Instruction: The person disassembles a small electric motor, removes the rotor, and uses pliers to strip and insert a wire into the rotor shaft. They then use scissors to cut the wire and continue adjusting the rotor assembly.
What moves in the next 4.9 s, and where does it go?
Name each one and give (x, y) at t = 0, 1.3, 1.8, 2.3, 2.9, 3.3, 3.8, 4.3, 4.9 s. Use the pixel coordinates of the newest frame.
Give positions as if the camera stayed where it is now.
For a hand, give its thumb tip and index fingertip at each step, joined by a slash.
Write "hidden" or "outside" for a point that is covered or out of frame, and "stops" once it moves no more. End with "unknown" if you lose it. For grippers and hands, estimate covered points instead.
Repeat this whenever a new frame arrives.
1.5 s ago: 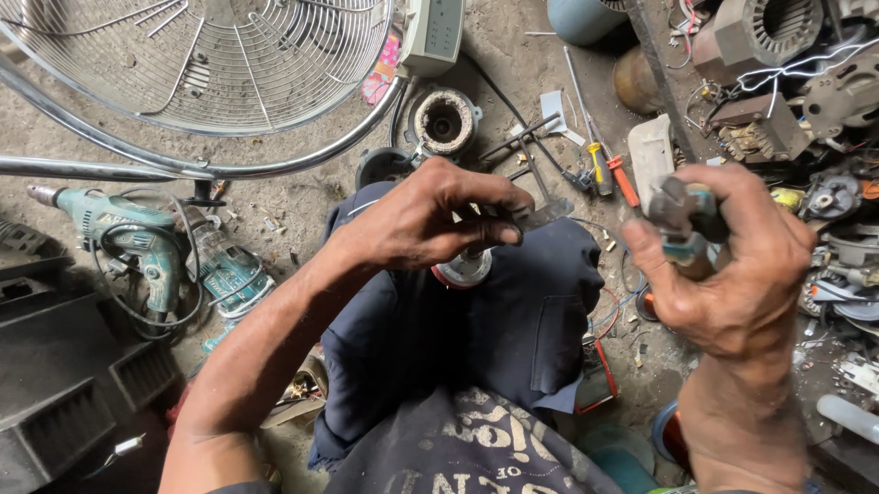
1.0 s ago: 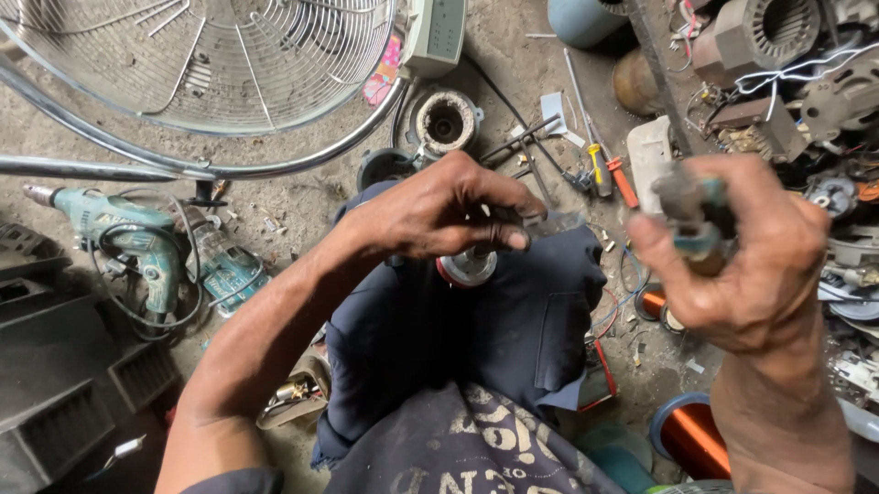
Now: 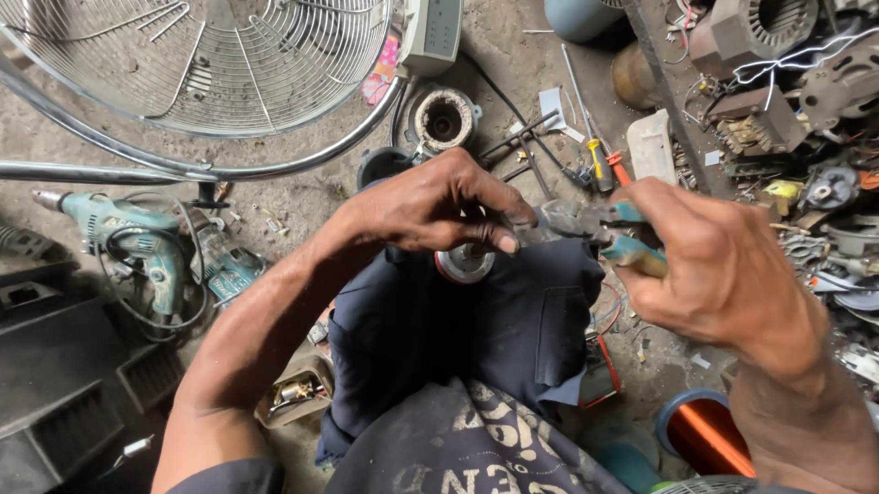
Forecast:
teal-handled pliers: (604, 231) (568, 183) hidden hidden hidden hidden hidden hidden hidden
thin flat metal blade: (529, 232) (488, 172) (550, 312) (542, 337) (517, 265) (504, 266) (502, 269) (504, 273) (551, 258)
left hand: (512, 256)/(531, 240) (498, 169)/(492, 164) (504, 313)/(518, 307) (482, 317)/(445, 233) (490, 310)/(461, 228) (493, 299)/(460, 228) (486, 297)/(461, 230) (478, 278)/(462, 228) (504, 315)/(467, 225)
right hand: (631, 237)/(642, 230) (560, 203)/(573, 186) (620, 208)/(595, 199) (569, 364)/(541, 333) (533, 264)/(535, 252) (516, 265)/(528, 259) (518, 265)/(536, 270) (522, 273)/(546, 288) (536, 283)/(535, 261)

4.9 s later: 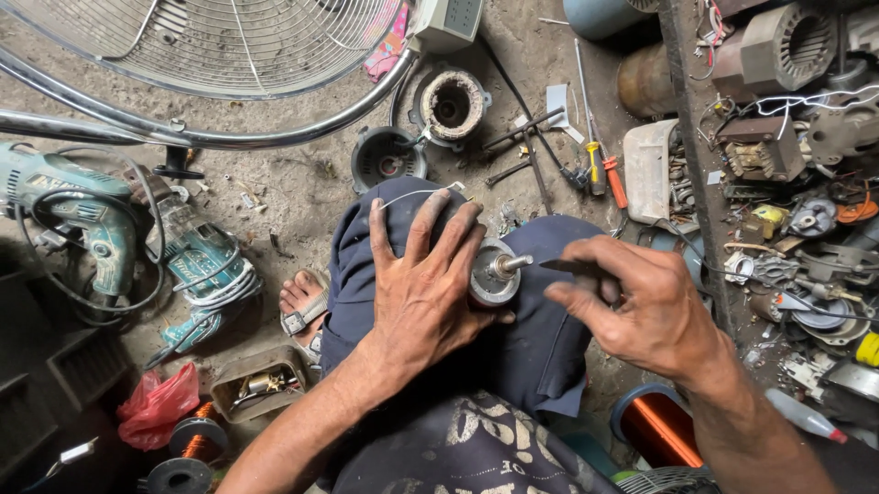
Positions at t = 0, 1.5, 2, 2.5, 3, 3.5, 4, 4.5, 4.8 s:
motor rotor with red band and shaft: (493, 272) (519, 241) (487, 246) (507, 235) (500, 238) (531, 223) (494, 220) (498, 232) (502, 231)
thin flat metal blade: (570, 266) (576, 235) hidden hidden hidden hidden hidden hidden hidden
left hand: (515, 320)/(483, 226) (545, 276)/(516, 233) (461, 206)/(514, 228) (515, 282)/(521, 200) (484, 265)/(508, 223) (473, 262)/(490, 244) (524, 287)/(509, 203) (542, 279)/(532, 233) (525, 273)/(528, 234)
right hand: (552, 290)/(554, 268) (552, 239)/(542, 236) (506, 270)/(506, 223) (517, 240)/(532, 197) (527, 227)/(528, 190) (569, 214)/(570, 178) (482, 241)/(512, 204) (492, 238)/(516, 201) (521, 215)/(535, 186)

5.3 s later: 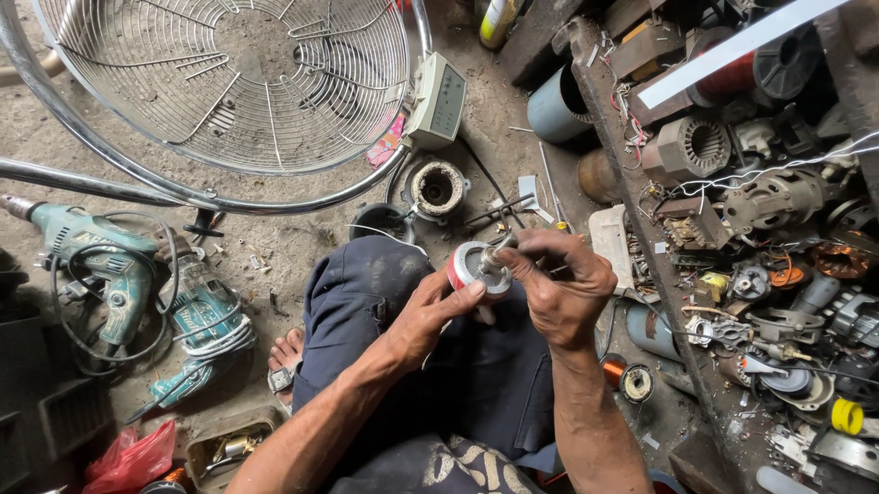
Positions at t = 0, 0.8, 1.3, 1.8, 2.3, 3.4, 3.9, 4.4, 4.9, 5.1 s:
motor rotor with red band and shaft: (478, 269) (483, 266) (507, 220) (488, 196) (480, 209) (499, 217) (525, 208) (512, 205) (494, 231) (495, 228)
thin flat metal blade: hidden hidden hidden (520, 204) (531, 197) hidden (488, 132) (452, 149) (538, 196) (548, 199)
left hand: (488, 285)/(501, 283) (464, 260)/(484, 267) (487, 247)/(478, 213) (482, 206)/(481, 179) (481, 216)/(478, 185) (505, 247)/(503, 200) (518, 233)/(518, 189) (515, 242)/(514, 195) (516, 262)/(509, 216) (519, 257)/(513, 214)
right hand: (499, 249)/(520, 242) (513, 235)/(506, 231) (563, 200)/(555, 207) (531, 184)/(518, 218) (521, 192)/(490, 216) (517, 207)/(500, 211) (524, 240)/(519, 210) (527, 209)/(502, 180) (529, 211)/(511, 206) (531, 206)/(516, 203)

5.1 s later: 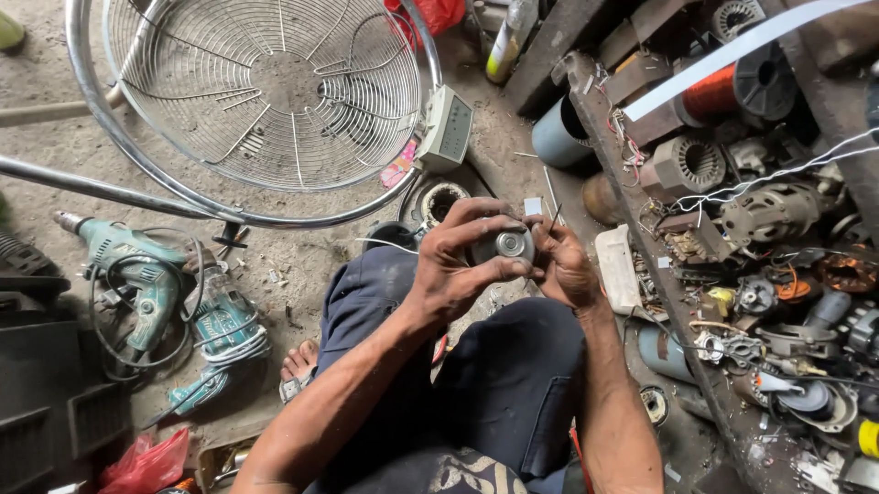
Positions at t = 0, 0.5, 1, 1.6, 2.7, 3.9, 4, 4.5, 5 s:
motor rotor with red band and shaft: (504, 246) (496, 313) (502, 311) (504, 312) (514, 321) (500, 313) (499, 313) (499, 308) (501, 315)
thin flat metal blade: (555, 220) (590, 221) (564, 305) (540, 305) (537, 315) hidden hidden hidden (526, 305)
left hand: (527, 268)/(521, 229) (533, 329)/(517, 289) (543, 341)/(517, 306) (540, 342)/(530, 299) (530, 346)/(537, 302) (506, 322)/(513, 298) (503, 321)/(512, 297) (506, 316)/(508, 294) (507, 323)/(518, 292)
right hand: (539, 226)/(524, 224) (589, 216)/(574, 221) (575, 303)/(567, 301) (544, 303)/(547, 301) (541, 313)/(545, 311) (545, 323)/(534, 300) (543, 321)/(532, 296) (541, 314)/(531, 293) (533, 306)/(540, 301)

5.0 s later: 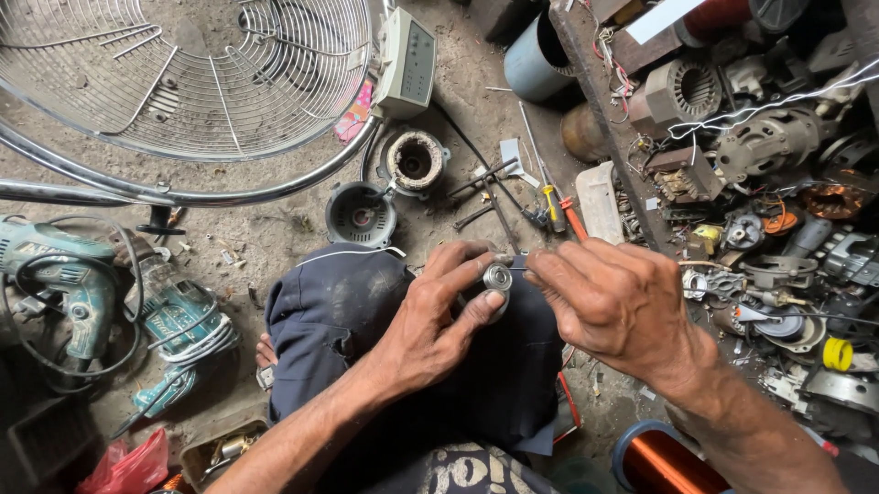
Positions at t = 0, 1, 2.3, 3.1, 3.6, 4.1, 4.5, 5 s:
motor rotor with red band and shaft: (493, 284) (484, 271) (499, 281) (493, 265) (516, 269) (521, 271) (522, 279) (502, 273)
thin flat metal blade: (519, 269) hidden (525, 268) (608, 248) (650, 238) (683, 227) (616, 254) hidden
left hand: (502, 293)/(510, 255) (495, 276)/(497, 253) (508, 295)/(518, 257) (495, 280)/(500, 242) (524, 270)/(529, 244) (528, 284)/(533, 252) (530, 293)/(533, 259) (512, 280)/(514, 258)
right hand: (528, 271)/(534, 262) (519, 269)/(519, 245) (558, 274)/(535, 251) (557, 263)/(546, 244) (574, 256)/(566, 248) (555, 258)/(551, 257) (555, 277)/(545, 262) (539, 271)/(538, 257)

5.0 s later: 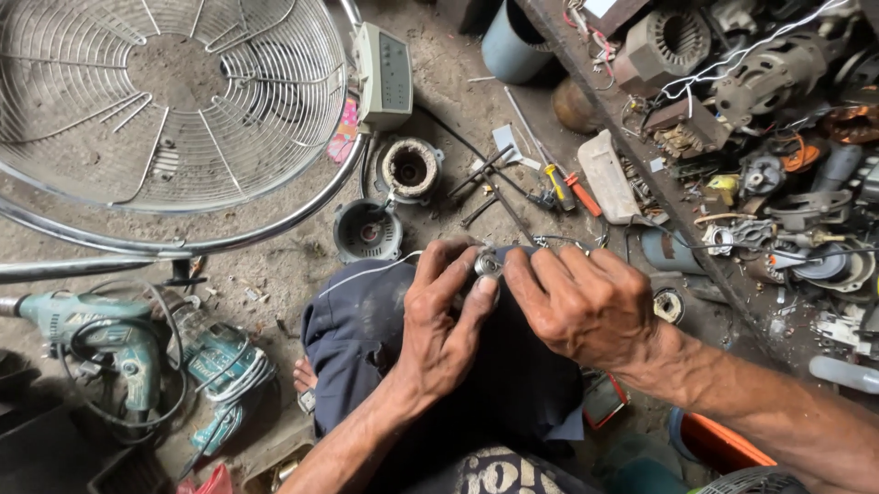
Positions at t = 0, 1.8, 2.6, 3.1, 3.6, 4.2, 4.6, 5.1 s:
motor rotor with red band and shaft: (483, 272) (287, 276) (383, 308) (393, 304) (423, 299) (426, 312) (423, 304) (408, 303)
thin flat metal blade: hidden (519, 210) (508, 232) stops
red-handled scissors: hidden (431, 293) (428, 291) (456, 277) (572, 263) (512, 281) (481, 273) (477, 289)
left hand: (492, 278)/(496, 254) (287, 269)/(275, 251) (370, 299)/(377, 290) (384, 290)/(390, 282) (428, 299)/(435, 281) (436, 316)/(442, 297) (441, 311)/(437, 290) (425, 305)/(418, 291)
right hand: (526, 262)/(525, 247) (527, 258)/(523, 250) (433, 288)/(429, 272) (465, 277)/(455, 258) (529, 290)/(518, 273) (502, 301)/(504, 293) (490, 288)/(505, 288) (464, 297)/(470, 303)

